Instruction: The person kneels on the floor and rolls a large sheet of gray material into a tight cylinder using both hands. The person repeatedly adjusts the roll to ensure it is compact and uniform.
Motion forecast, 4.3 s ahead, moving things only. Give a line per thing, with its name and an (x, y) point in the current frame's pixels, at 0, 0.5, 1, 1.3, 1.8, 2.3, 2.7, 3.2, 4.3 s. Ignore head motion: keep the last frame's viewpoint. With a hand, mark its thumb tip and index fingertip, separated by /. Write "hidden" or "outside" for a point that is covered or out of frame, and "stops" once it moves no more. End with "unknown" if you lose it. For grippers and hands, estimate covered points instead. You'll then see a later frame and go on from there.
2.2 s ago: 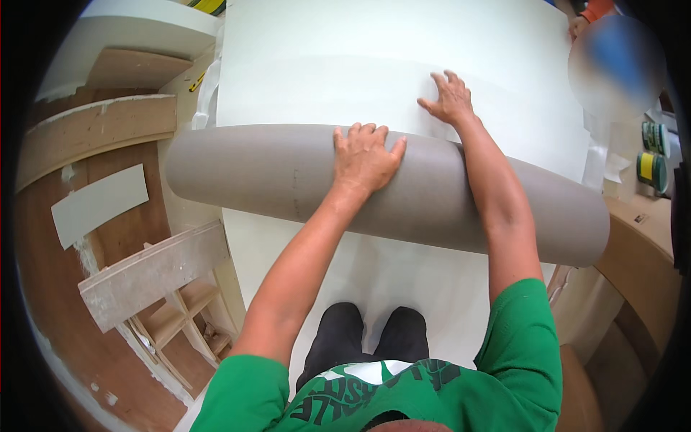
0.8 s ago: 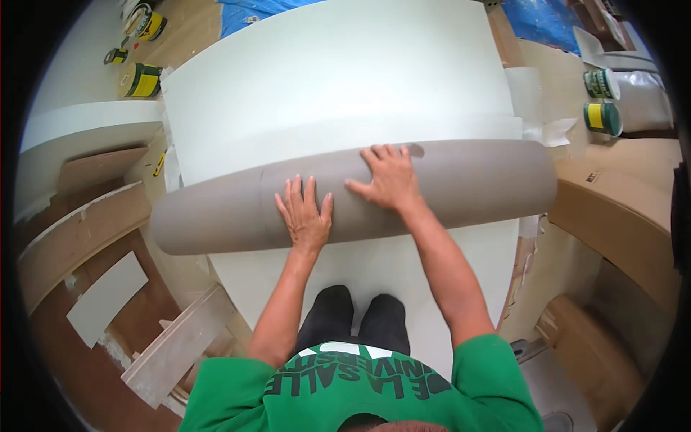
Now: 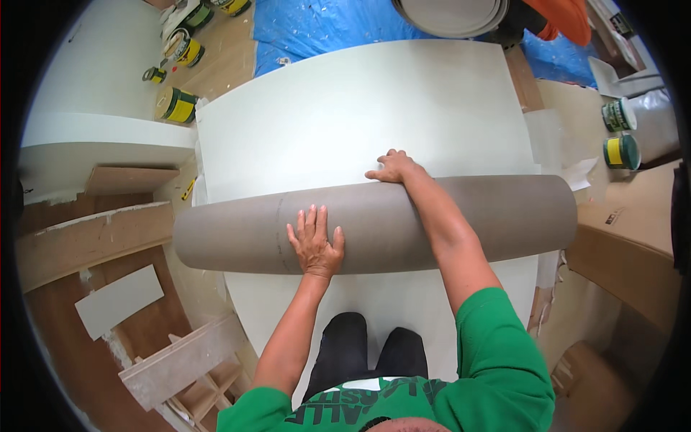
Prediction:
large gray and white laminate sheet roll: (373, 227) (368, 232) (347, 239) (347, 236) (342, 245) (360, 284) (390, 311) (424, 334) (453, 312)
left hand: (338, 230)/(322, 208) (345, 239)/(329, 216) (341, 267)/(320, 253) (306, 285)/(320, 276) (290, 285)/(308, 256) (301, 303)/(327, 276) (325, 305)/(360, 286) (360, 309)/(391, 293) (407, 304)/(435, 294)
right hand: (369, 176)/(382, 159) (371, 200)/(390, 172) (371, 199)/(387, 168) (367, 195)/(383, 167) (373, 207)/(389, 187) (415, 276)/(427, 259) (442, 328)/(457, 311) (446, 363)/(474, 341) (469, 365)/(494, 351)

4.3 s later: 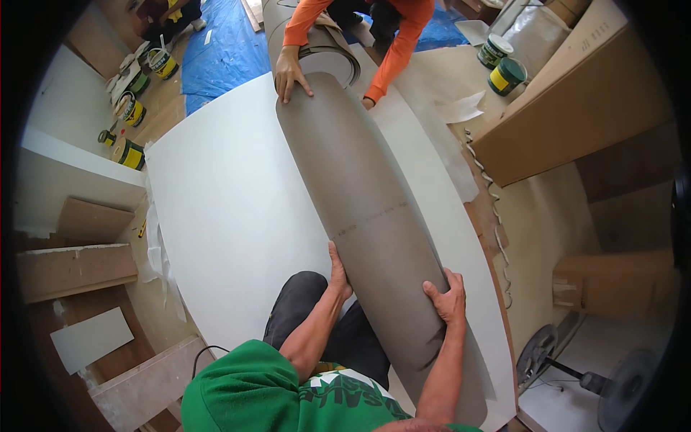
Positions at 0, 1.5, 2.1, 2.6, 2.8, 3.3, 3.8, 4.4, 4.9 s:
large gray and white laminate sheet roll: (378, 240) (373, 217) (368, 218) (366, 215) (364, 211) (366, 211) (366, 209) stops
left hand: (328, 242)/(360, 238) (326, 218)/(354, 219) (318, 215)/(344, 216) (314, 215)/(340, 218) (315, 214)/(340, 216) (312, 212)/(337, 214) (313, 210)/(334, 213) (311, 205)/(332, 207) (311, 204)/(333, 206)
right hand: (422, 285)/(447, 269) (416, 261)/(440, 249) (407, 261)/(434, 251) (405, 260)/(432, 251) (406, 259)/(432, 250) (405, 254)/(430, 246) (403, 254)/(429, 246) (401, 248)/(427, 242) (401, 247)/(427, 240)

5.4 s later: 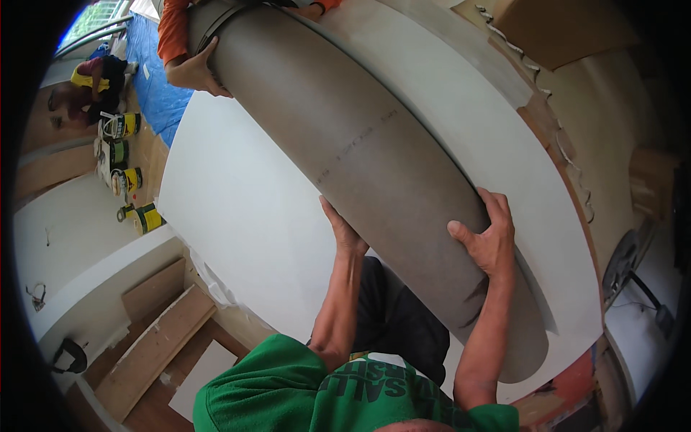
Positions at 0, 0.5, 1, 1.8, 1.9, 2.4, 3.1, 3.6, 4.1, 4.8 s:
large gray and white laminate sheet roll: (378, 173) (377, 165) (378, 164) (378, 167) (379, 165) (375, 169) (379, 172) (384, 169) (381, 169) (406, 196)
left hand: (317, 197)/(349, 177) (315, 191)/(346, 174) (314, 188)/(345, 170) (312, 186)/(334, 165) (311, 186)/(334, 165) (310, 191)/(328, 170) (310, 189)/(336, 170) (309, 186)/(333, 164) (312, 186)/(335, 168) (351, 221)/(382, 197)

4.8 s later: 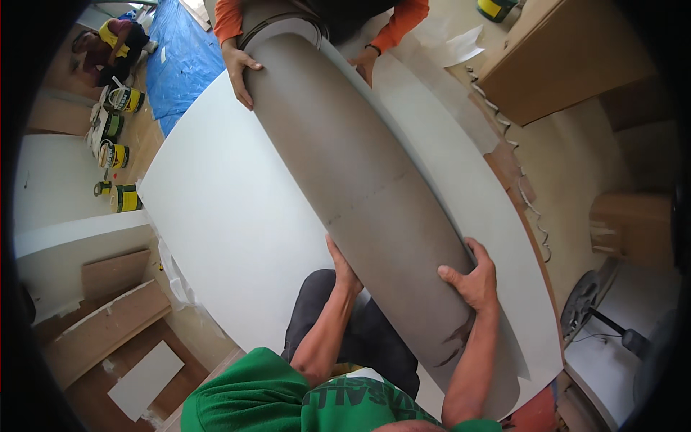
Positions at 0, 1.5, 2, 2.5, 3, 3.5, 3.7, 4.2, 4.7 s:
large gray and white laminate sheet roll: (378, 218) (334, 339) (306, 308) (322, 280) (311, 287) (329, 298) (341, 296) (315, 334) (330, 338)
left hand: (325, 235)/(355, 220) (312, 327)/(319, 315) (305, 319)/(307, 306) (301, 304)/(304, 291) (313, 307)/(316, 289) (354, 324)/(374, 299) (350, 341)/(370, 316) (378, 350)/(387, 333) (362, 361)/(387, 337)
right hand: (438, 271)/(469, 241) (367, 383)/(359, 346) (350, 330)/(317, 284) (316, 293)/(283, 256) (271, 295)/(267, 254) (299, 287)/(296, 253) (316, 269)/(322, 230) (332, 331)/(344, 278) (351, 355)/(354, 313)

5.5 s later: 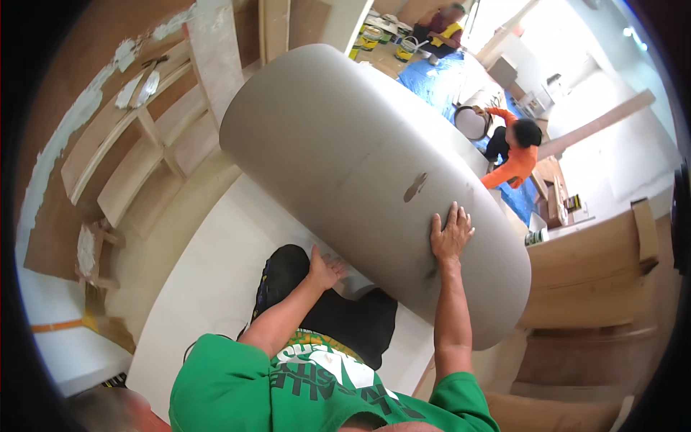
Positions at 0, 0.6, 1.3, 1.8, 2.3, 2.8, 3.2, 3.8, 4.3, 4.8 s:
large gray and white laminate sheet roll: (383, 200) (402, 191) (429, 241) (402, 251) (380, 288) (359, 302) (347, 303) (362, 354) (394, 376) (345, 387)
left hand: (314, 244)/(328, 256) (376, 192)/(371, 162) (338, 221)/(327, 193) (345, 262)/(345, 236) (304, 318)/(300, 290) (298, 327)/(295, 303) (269, 344)/(267, 323) (307, 306)/(311, 270) (341, 381)/(368, 371) outside
right hand: (433, 214)/(456, 200) (405, 270)/(428, 260) (410, 279)/(435, 269) (397, 316)/(422, 304) (384, 320)/(410, 313) (359, 346)/(389, 337) (362, 348)/(393, 342) (364, 389)/(378, 393) (379, 412)/(366, 392) (359, 405)/(351, 389)

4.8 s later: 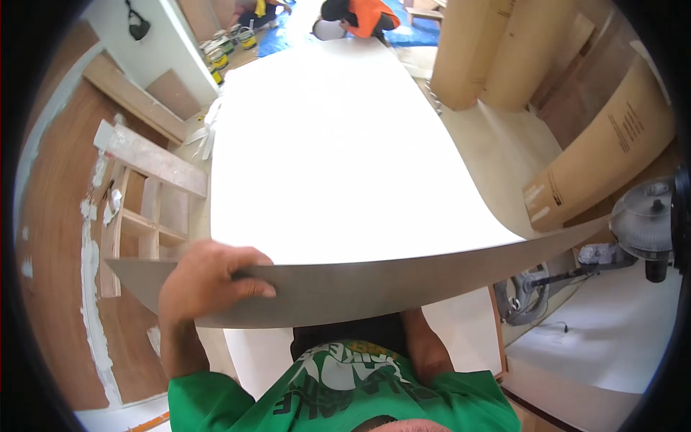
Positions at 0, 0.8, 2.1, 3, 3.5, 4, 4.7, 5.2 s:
large gray and white laminate sheet roll: (345, 227) (333, 279) (320, 234) (327, 258) (345, 259) (320, 272) (318, 271) (331, 260)
left hand: (273, 290)/(267, 264) (275, 351)/(268, 347) (318, 280)/(326, 257) (325, 287)/(339, 266) (319, 290)/(333, 270) (327, 286)/(336, 264) (324, 277)/(336, 252) (318, 282)/(335, 257)
right hand: (419, 265)/(402, 258) (401, 362)/(408, 345) (317, 196)/(324, 192) (317, 229)/(333, 233) (313, 238)/(328, 245) (316, 245)/(335, 257) (324, 251)/(331, 264) (322, 234)/(337, 248)

